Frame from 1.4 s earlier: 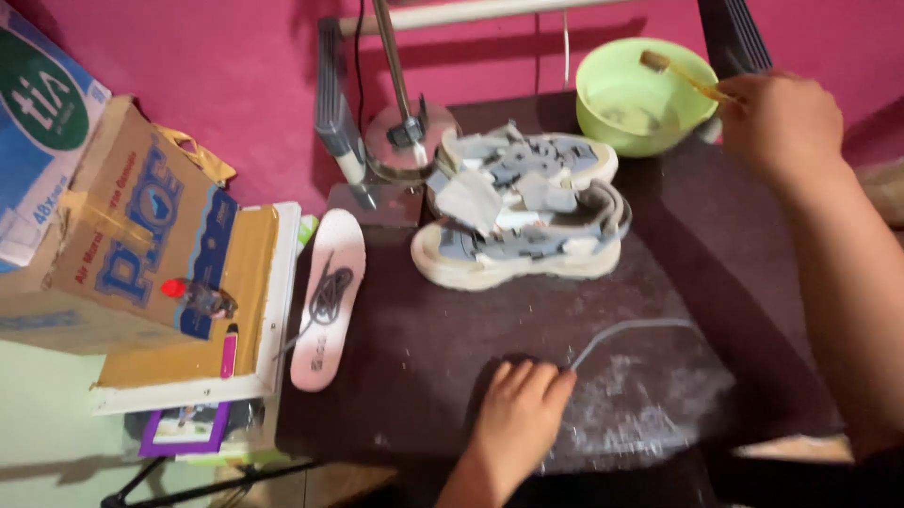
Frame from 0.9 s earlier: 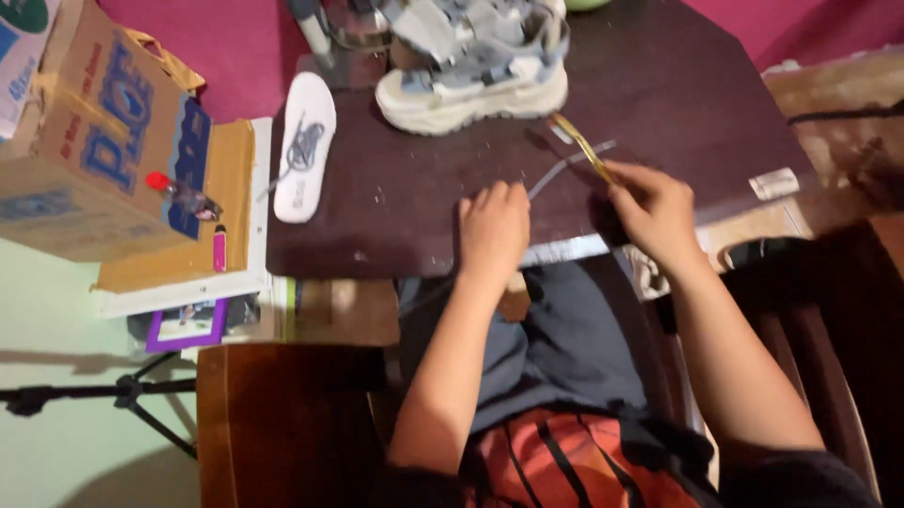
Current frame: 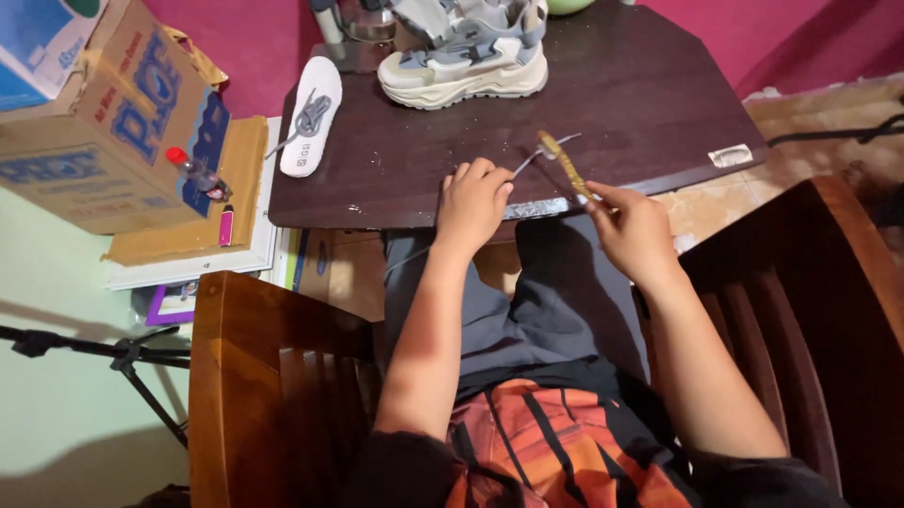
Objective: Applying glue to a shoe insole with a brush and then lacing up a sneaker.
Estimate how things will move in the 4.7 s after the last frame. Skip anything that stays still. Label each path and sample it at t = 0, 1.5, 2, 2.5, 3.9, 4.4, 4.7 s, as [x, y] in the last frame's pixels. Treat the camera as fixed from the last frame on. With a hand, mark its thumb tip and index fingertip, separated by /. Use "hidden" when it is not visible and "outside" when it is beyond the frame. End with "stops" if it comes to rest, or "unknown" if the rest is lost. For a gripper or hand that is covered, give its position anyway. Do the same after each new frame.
yellow toothbrush: [566, 165] [548, 186] [556, 178] [578, 168] [566, 170] [570, 178] [557, 185]
gray shoelace: [520, 169] [510, 188] [511, 186] [518, 182] stops
left hand: [509, 189]/[509, 183] [493, 218]/[497, 203] [498, 225]/[497, 202] [503, 230]/[499, 201] [505, 233]/[508, 197] stops
right hand: [593, 211]/[587, 188] [571, 218]/[563, 202] [583, 214]/[575, 195] [594, 209]/[589, 190] [587, 209]/[581, 190] [598, 211]/[589, 193] [587, 218]/[577, 199]

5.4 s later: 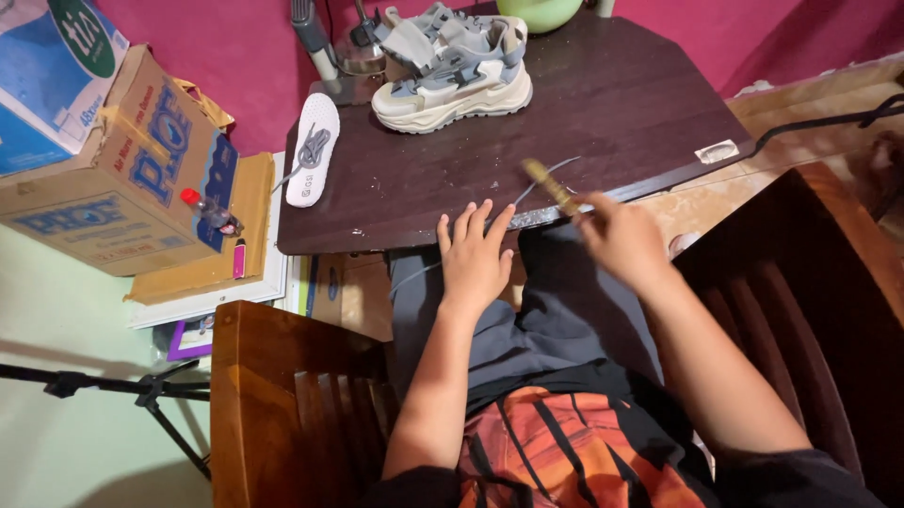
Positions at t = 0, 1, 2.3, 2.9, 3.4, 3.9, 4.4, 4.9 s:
yellow toothbrush: [554, 190] [559, 191] [544, 212] [561, 194] [545, 220] [581, 191] [575, 191] [558, 215]
gray shoelace: [523, 196] [527, 197] [537, 192] [532, 201] [538, 195] [533, 199] [533, 198] [542, 189]
right hand: [583, 227]/[574, 207] [582, 228]/[575, 213] [576, 244]/[567, 230] [587, 233]/[581, 214] [593, 241]/[590, 224] [610, 229]/[603, 212] [598, 232]/[591, 215] [595, 233]/[585, 219]

